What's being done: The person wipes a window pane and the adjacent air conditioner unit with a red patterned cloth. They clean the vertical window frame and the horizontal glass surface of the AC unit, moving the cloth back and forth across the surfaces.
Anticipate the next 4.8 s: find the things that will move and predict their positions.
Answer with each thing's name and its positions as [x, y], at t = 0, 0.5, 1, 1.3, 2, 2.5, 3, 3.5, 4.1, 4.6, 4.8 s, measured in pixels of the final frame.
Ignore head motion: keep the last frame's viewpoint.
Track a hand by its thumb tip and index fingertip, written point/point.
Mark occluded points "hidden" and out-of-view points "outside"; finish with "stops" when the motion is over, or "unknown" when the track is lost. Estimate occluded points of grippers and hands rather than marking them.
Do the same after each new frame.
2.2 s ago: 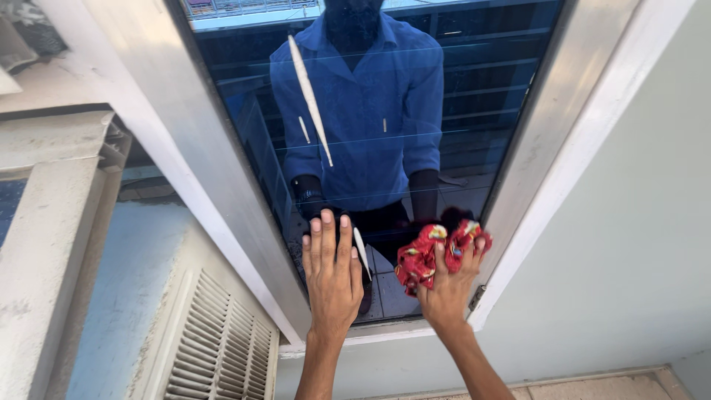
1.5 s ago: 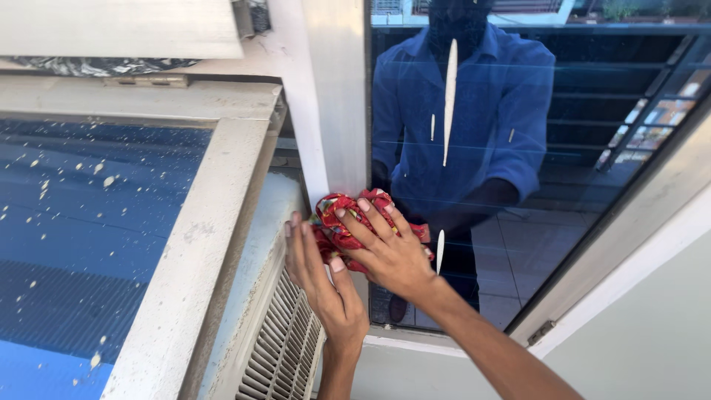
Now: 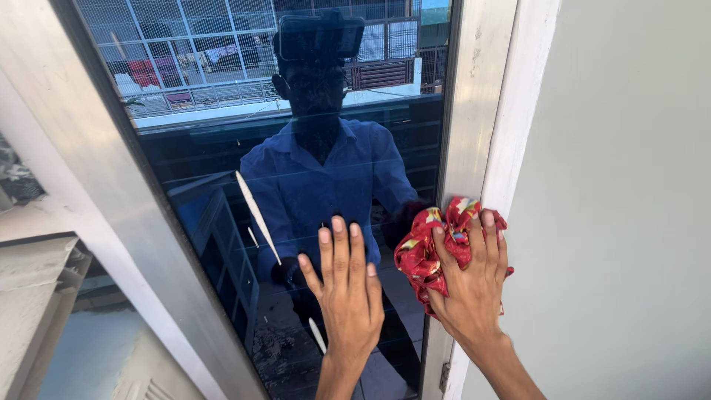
red patterned cloth: [447, 250] [437, 184] [420, 363] outside outside outside outside outside hidden outside hidden
left hand: [370, 267]/[350, 231] [375, 265]/[364, 228] [353, 356]/[336, 306] outside unknown
right hand: [421, 279]/[433, 226] [414, 210]/[420, 154] [423, 379]/[406, 337] outside outside unknown

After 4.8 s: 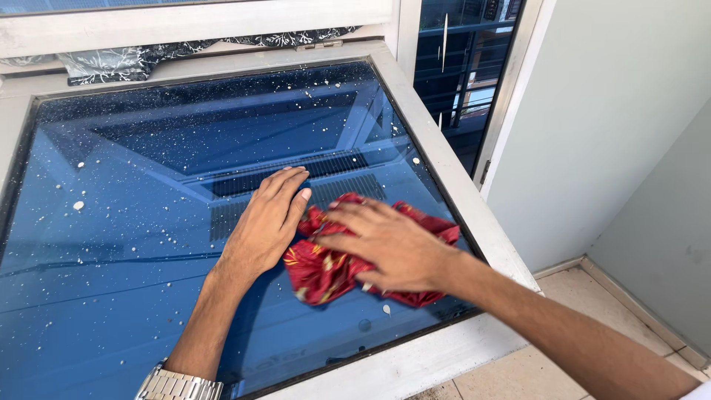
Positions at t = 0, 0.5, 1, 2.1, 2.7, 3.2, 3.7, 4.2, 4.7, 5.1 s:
red patterned cloth: [367, 251] [347, 251] [337, 215] [344, 143] [376, 176] [379, 185] [336, 232] [285, 291] [374, 229] [318, 204]
left hand: [305, 191]/[304, 171] [289, 189]/[296, 171] [256, 189]/[262, 168] [232, 166]/[237, 148] [241, 171]/[245, 153] [234, 171]/[245, 157] [215, 175]/[236, 161] [212, 188]/[229, 173] [313, 270]/[270, 191] [319, 270]/[310, 183]
right hand: [356, 273]/[321, 236] [329, 277]/[303, 240] [315, 246]/[266, 222] [311, 143]/[289, 125] [331, 174]/[319, 151] [332, 189]/[318, 161] [301, 258]/[278, 218] [254, 331]/[222, 307] [351, 205]/[332, 171] [336, 174]/[311, 152]

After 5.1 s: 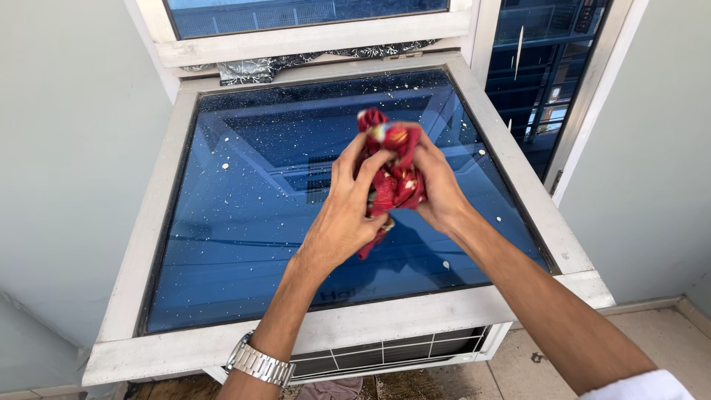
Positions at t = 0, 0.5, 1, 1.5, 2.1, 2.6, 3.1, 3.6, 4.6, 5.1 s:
red patterned cloth: [391, 172] [347, 237] [290, 205] [320, 191] [254, 186] [290, 182] [237, 187] [264, 150] [205, 223] [182, 247]
left hand: [387, 222]/[388, 154] [406, 259]/[396, 174] [318, 209]/[314, 176] [360, 209]/[343, 171] [289, 186]/[266, 154] [319, 196]/[306, 158] [272, 198]/[253, 164] [297, 152]/[278, 125] [250, 221]/[217, 193] [230, 250]/[196, 214]
right hand: [406, 151]/[390, 134] [373, 253]/[372, 178] [438, 190]/[438, 157] [440, 194]/[430, 177] [373, 183]/[371, 161] [357, 160]/[356, 157] [315, 182]/[332, 181] [316, 140]/[315, 147] [343, 173]/[345, 166] [383, 192]/[378, 180]

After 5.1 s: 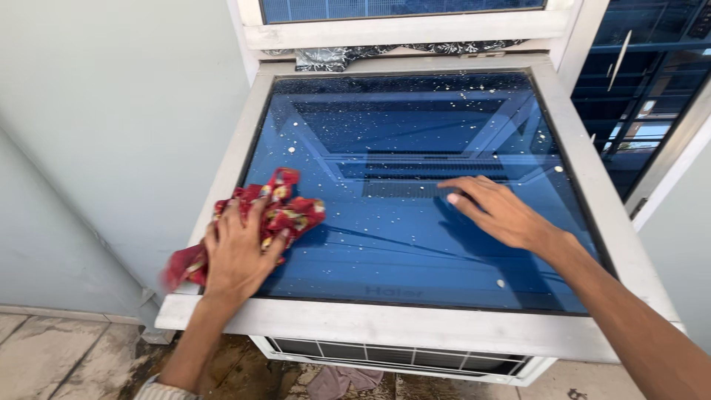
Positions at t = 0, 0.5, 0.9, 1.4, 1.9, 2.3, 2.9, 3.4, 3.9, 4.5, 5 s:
red patterned cloth: [250, 226] [490, 253] [348, 239] [520, 243] [506, 145] [517, 217] [484, 118] [531, 250] [247, 218] [477, 275] [215, 222]
left hand: [291, 234]/[266, 195] [522, 281]/[507, 226] [384, 254]/[359, 210] [566, 279]/[556, 221] [550, 165]/[540, 128] [557, 261]/[563, 217] [517, 135]/[506, 102] [573, 298]/[577, 245] [287, 221]/[264, 188] [496, 320]/[519, 278] [190, 244]/[226, 220]
right hand: [452, 199]/[446, 185] [544, 198]/[532, 189] [584, 211]/[567, 185] [611, 205]/[594, 171] [605, 197]/[600, 167] [602, 184]/[583, 165] [589, 183]/[581, 159] [642, 189]/[600, 178] [582, 225]/[555, 207] [556, 232]/[530, 217] [383, 237]/[382, 223]

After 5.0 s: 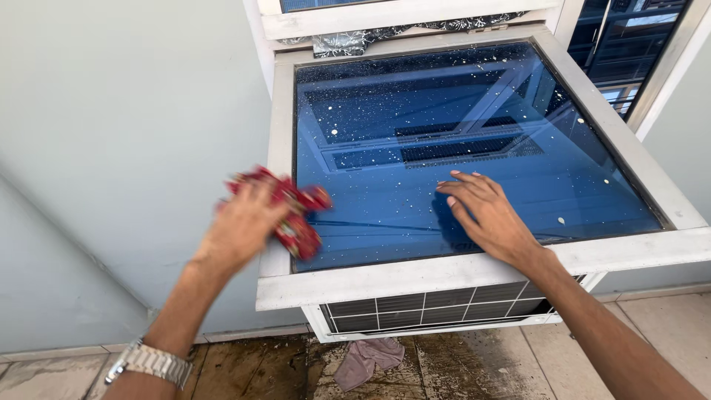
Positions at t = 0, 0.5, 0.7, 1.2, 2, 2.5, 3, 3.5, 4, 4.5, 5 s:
red patterned cloth: [274, 209] [296, 208] [299, 198] [299, 199] [315, 217] [477, 216] [551, 179] [409, 232] [572, 225] [688, 154] [533, 154]
left hand: [255, 232]/[284, 206] [311, 216]/[301, 181] [309, 216]/[304, 180] [314, 211]/[304, 175] [349, 229]/[337, 191] [560, 245]/[553, 199] [561, 180]/[582, 135] [428, 281]/[409, 216] [578, 254]/[582, 221] [684, 178]/outside [564, 171]/[551, 138]
right hand: [450, 201]/[441, 191] [413, 209]/[403, 193] [413, 207]/[402, 190] [407, 213]/[394, 197] [523, 202]/[504, 185] [591, 202]/[562, 181] [664, 189]/[644, 159] [649, 196]/[617, 179] outside/[684, 176] outside [651, 177]/[634, 156]

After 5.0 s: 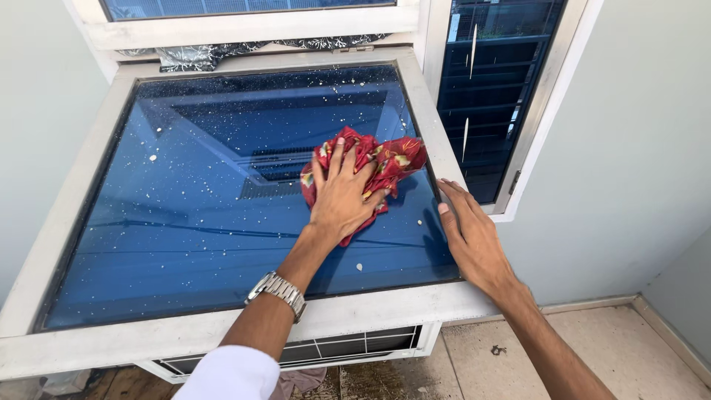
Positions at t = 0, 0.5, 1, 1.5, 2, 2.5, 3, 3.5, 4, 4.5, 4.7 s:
red patterned cloth: [358, 178] [370, 183] [360, 217] [341, 195] [336, 210] [315, 224] [214, 222] [156, 245] [131, 167] [144, 193] [146, 203]
left hand: [386, 196]/[376, 162] [389, 201]/[381, 160] [390, 243]/[385, 179] [371, 207]/[365, 172] [355, 232]/[354, 190] [330, 248]/[331, 210] [246, 240]/[230, 200] [174, 252]/[151, 205] [134, 227]/[97, 168] [90, 233]/[72, 191] [87, 221]/[65, 179]
right hand: [442, 206]/[440, 183] [425, 227]/[416, 203] [395, 181]/[369, 189] [420, 193]/[418, 175] [426, 190]/[419, 180] [423, 194]/[419, 185] [351, 222]/[350, 199] [149, 224]/[183, 190] [123, 180]/[122, 132] [114, 217]/[111, 178] [119, 232]/[111, 188]

